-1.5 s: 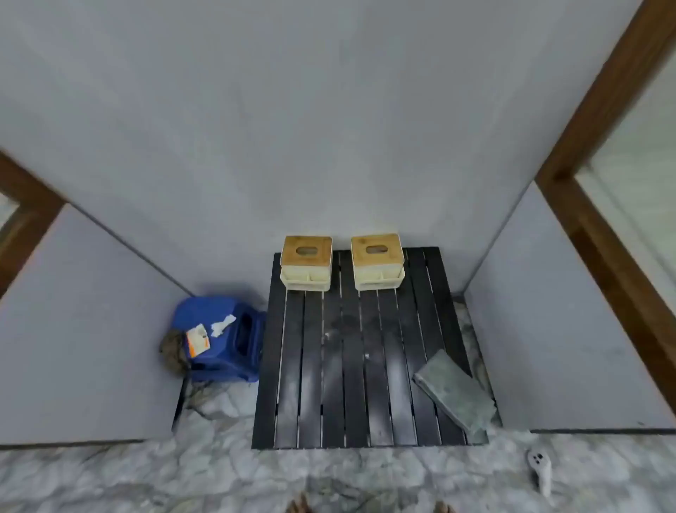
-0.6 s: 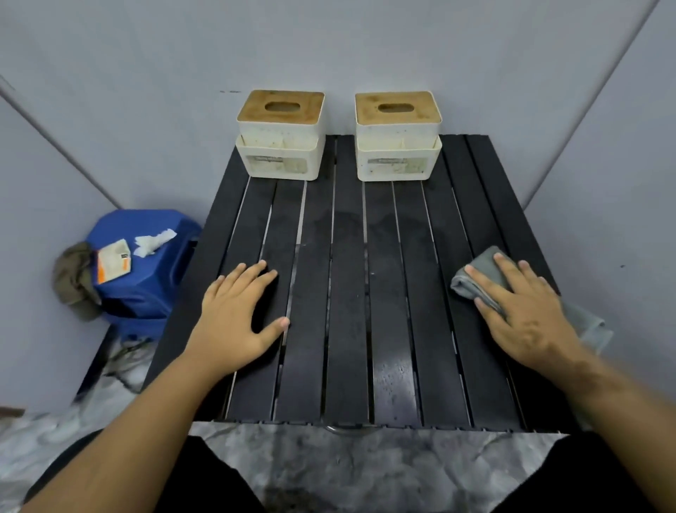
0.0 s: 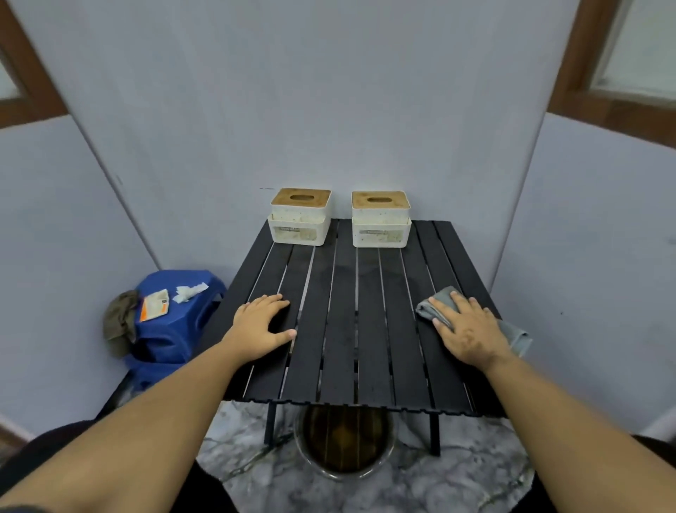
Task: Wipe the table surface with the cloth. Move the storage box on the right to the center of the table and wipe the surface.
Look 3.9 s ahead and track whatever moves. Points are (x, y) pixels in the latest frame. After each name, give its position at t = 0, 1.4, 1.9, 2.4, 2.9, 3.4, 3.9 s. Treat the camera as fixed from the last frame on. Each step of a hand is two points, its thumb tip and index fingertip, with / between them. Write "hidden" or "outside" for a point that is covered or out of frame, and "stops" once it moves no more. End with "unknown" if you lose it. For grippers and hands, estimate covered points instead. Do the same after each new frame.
gray cleaning cloth: (465, 317) (410, 232) (407, 229) (410, 250) (405, 310) (404, 313) (392, 292)
white storage box with wooden lid: (380, 219) (379, 220) (379, 221) (372, 238) (361, 297) (357, 301) (361, 303)
left hand: (297, 331)/(287, 302) (365, 229)/(361, 207) (364, 230)/(360, 208) (349, 251)/(346, 222) (331, 321)/(329, 287) (327, 325)/(325, 289) (329, 327)/(327, 291)
right hand: (435, 321)/(433, 297) (401, 209)/(401, 199) (385, 236)/(402, 200) (379, 260)/(402, 211) (370, 330)/(395, 266) (389, 298)/(393, 273) (385, 294)/(373, 275)

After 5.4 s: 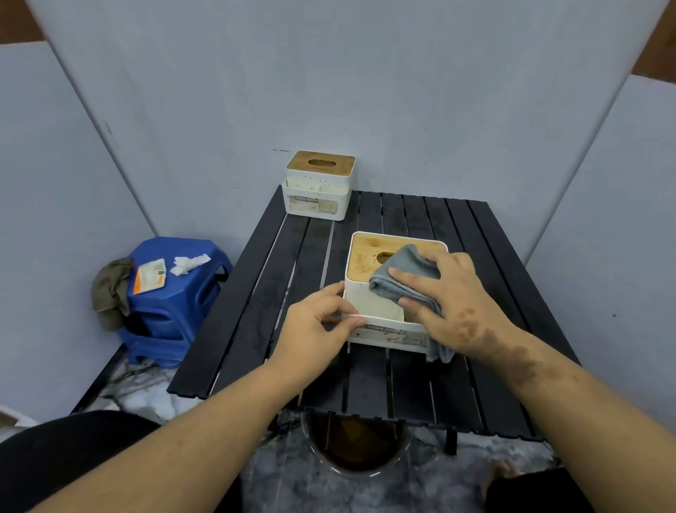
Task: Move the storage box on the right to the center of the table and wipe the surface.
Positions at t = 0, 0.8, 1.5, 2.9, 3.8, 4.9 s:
gray cleaning cloth: (412, 286) (398, 271) (378, 274) (391, 260) (395, 268) (399, 290)
left hand: (360, 320)/(361, 319) (362, 323)/(361, 321) (360, 323)/(356, 323) (358, 328)/(354, 325) (356, 330)/(351, 329) (358, 334)/(352, 333)
right hand: (400, 298)/(390, 269) (382, 286)/(368, 268) (364, 288)/(341, 262) (371, 260)/(355, 240) (353, 255)/(334, 237) (370, 286)/(347, 265)

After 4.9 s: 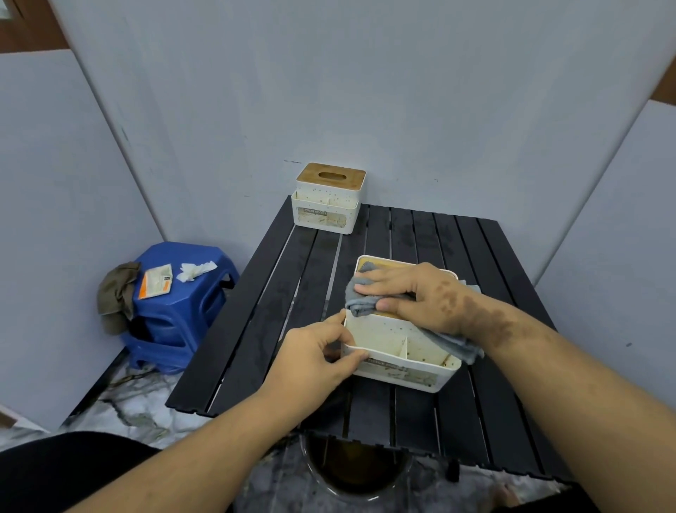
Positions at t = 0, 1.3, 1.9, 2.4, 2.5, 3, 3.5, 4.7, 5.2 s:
gray cleaning cloth: (407, 312) (404, 297) (500, 346) (472, 314) (472, 315) (488, 364) (475, 357) (496, 342) (390, 316)
right hand: (378, 307)/(355, 284) (373, 276)/(365, 267) (480, 304)/(465, 286) (452, 294)/(437, 281) (448, 302)/(438, 280) (456, 335)/(442, 305) (447, 347)/(433, 316) (478, 342)/(455, 313) (386, 335)/(371, 294)

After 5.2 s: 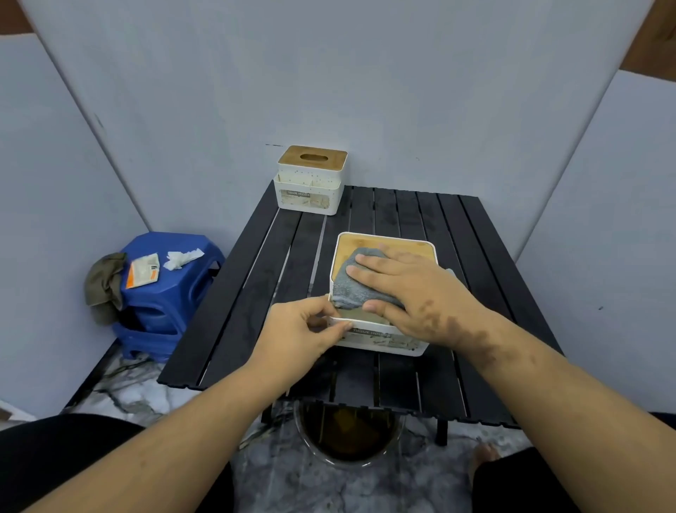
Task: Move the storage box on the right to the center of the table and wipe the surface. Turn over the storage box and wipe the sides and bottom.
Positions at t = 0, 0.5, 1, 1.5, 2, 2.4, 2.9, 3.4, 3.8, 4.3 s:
gray cleaning cloth: (370, 286) (420, 292) (465, 290) (464, 298) (450, 309) (430, 343) (436, 341) (444, 326) (446, 320) (448, 319)
white storage box with wooden lid: (382, 294) (383, 294) (380, 293) (379, 291) (374, 290) (350, 274) (363, 265) (377, 262) (384, 270) (389, 266)
left hand: (349, 325)/(341, 328) (348, 323)/(338, 328) (337, 318)/(333, 324) (334, 320)/(333, 320) (327, 309)/(327, 289) (315, 226)/(317, 223) (339, 227)/(335, 207) (370, 217)/(373, 203) (392, 223)/(393, 211) (373, 242)/(374, 205)
right hand: (365, 303)/(351, 267) (424, 305)/(402, 274) (465, 298)/(439, 270) (444, 270)/(432, 243) (431, 280)/(418, 248) (418, 295)/(410, 271) (415, 292)/(414, 269) (419, 289)/(423, 251) (415, 303)/(425, 255) (418, 304)/(427, 258)

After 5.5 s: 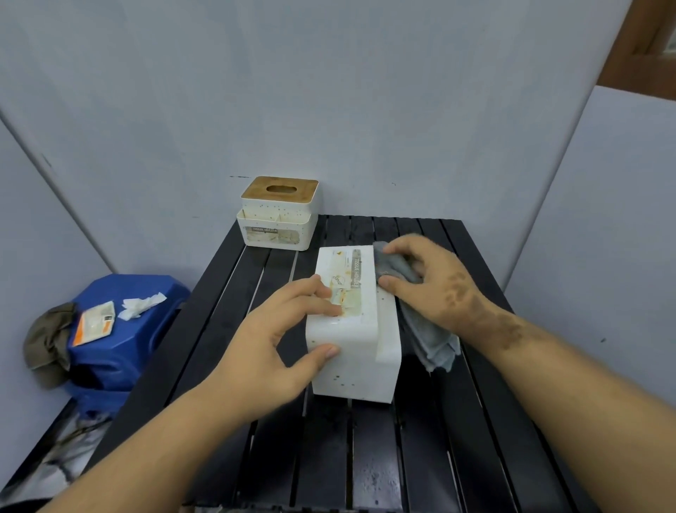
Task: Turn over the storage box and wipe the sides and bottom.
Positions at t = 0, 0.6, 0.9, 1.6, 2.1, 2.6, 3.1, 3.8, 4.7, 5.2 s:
gray cleaning cloth: (420, 312) (418, 298) (414, 302) (399, 281) (406, 288) (410, 285) (416, 284) (428, 284) (423, 320) (412, 329)
right hand: (380, 279)/(382, 249) (384, 286)/(389, 248) (396, 294)/(377, 264) (373, 283)/(370, 261) (384, 294)/(375, 269) (396, 292)/(399, 265) (401, 287)/(397, 264) (435, 293)/(437, 275) (416, 315)/(425, 302) (382, 347)/(409, 318)

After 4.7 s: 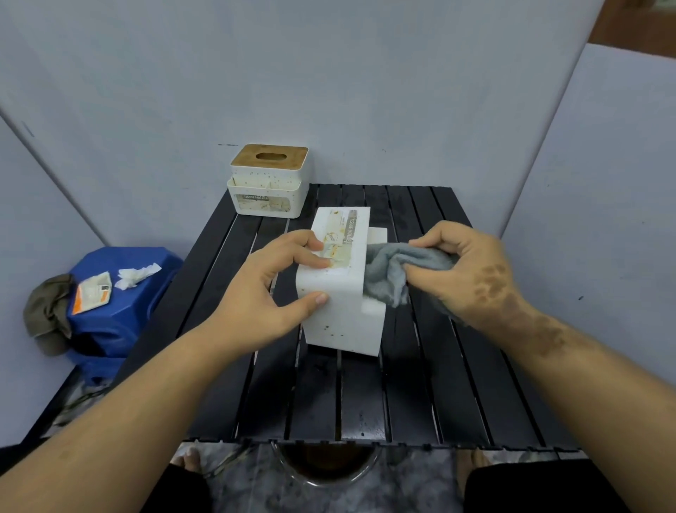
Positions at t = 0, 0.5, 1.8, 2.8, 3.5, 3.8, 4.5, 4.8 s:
gray cleaning cloth: (405, 270) (394, 278) (416, 281) (413, 287) (429, 282) (424, 283) (424, 246) (432, 233)
white storage box with wooden lid: (342, 280) (343, 282) (349, 283) (353, 284) (355, 283) (358, 284) stops
left hand: (324, 294)/(328, 266) (325, 295)/(326, 268) (330, 296)/(332, 270) (335, 295)/(337, 269) (335, 297)/(339, 270) (338, 295)/(341, 268) stops
right hand: (398, 266)/(406, 253) (365, 295)/(391, 268) (403, 292)/(424, 255) (389, 290)/(406, 266) (426, 282)/(441, 258) (407, 290)/(418, 266) (422, 247)/(408, 219) (420, 236)/(429, 212)

